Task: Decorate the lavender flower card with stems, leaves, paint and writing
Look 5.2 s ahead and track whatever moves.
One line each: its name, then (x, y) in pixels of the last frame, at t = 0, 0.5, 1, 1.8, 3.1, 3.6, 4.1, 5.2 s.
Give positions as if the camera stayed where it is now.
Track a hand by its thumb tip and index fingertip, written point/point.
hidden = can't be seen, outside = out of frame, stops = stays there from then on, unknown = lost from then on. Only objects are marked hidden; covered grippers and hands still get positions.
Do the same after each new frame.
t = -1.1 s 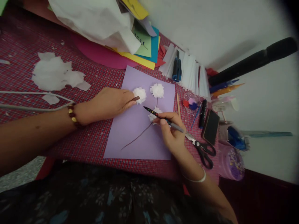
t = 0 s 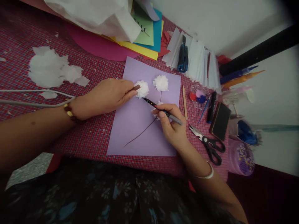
black dotted brush pen with grey end: (162, 110) (166, 122) (171, 140) (204, 138) outside outside outside (155, 174)
brown pen cap: (136, 88) (136, 87) (136, 88) (136, 106) outside hidden hidden hidden
left hand: (135, 92)/(131, 94) (135, 92)/(131, 94) (135, 92)/(131, 93) (135, 108)/(126, 108) outside outside outside (115, 176)/(112, 172)
right hand: (158, 113)/(156, 108) (162, 123)/(158, 120) (167, 140)/(163, 138) (205, 134)/(200, 134) outside unknown

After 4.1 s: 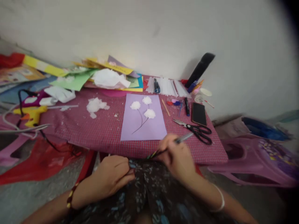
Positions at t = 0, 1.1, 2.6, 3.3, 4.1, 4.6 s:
black dotted brush pen with grey end: (170, 146) (150, 142) (144, 146) (155, 139) (149, 145) (148, 139)
brown pen cap: hidden hidden hidden hidden (127, 158) (126, 150)
left hand: (132, 173)/(126, 178) (127, 150)/(125, 154) (126, 151)/(123, 154) (125, 151)/(125, 153) (128, 159)/(126, 160) (124, 151)/(123, 153)
right hand: (165, 137)/(161, 148) (147, 141)/(144, 142) (142, 144)/(139, 145) (156, 134)/(152, 140) (153, 135)/(149, 142) (145, 140)/(141, 138)

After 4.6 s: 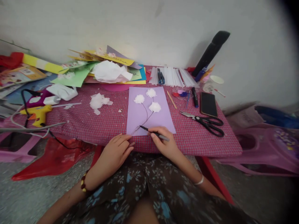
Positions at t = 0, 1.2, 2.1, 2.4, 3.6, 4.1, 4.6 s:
black dotted brush pen with grey end: (155, 133) (161, 133) (156, 152) (151, 161) (136, 72) (127, 84) (127, 84)
brown pen cap: (132, 144) (131, 143) (134, 172) (137, 189) (135, 78) (129, 83) (124, 88)
left hand: (131, 146)/(130, 148) (129, 145)/(133, 143) (134, 189)/(123, 180) (138, 202)/(125, 192) (139, 79)/(133, 86) unknown
right hand: (151, 134)/(148, 132) (162, 129)/(160, 131) (155, 150)/(154, 155) (153, 162)/(153, 164) (158, 125)/(154, 122) (150, 131)/(145, 130) (198, 93)/(196, 95)

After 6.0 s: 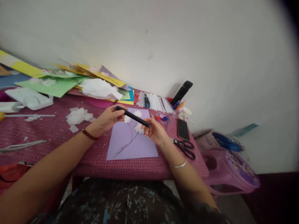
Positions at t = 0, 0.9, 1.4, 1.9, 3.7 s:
thick black marker: (133, 116) (150, 124) (172, 118) (161, 124) (141, 130)
black marker cap: hidden (137, 127) (132, 126) (132, 129) hidden
left hand: (126, 112)/(126, 110) (139, 131)/(132, 128) (136, 126)/(129, 129) (135, 129)/(130, 132) unknown
right hand: (149, 118)/(145, 121) (147, 120)/(146, 124) (177, 112)/(175, 119) (158, 121)/(158, 124) (142, 127)/(137, 136)

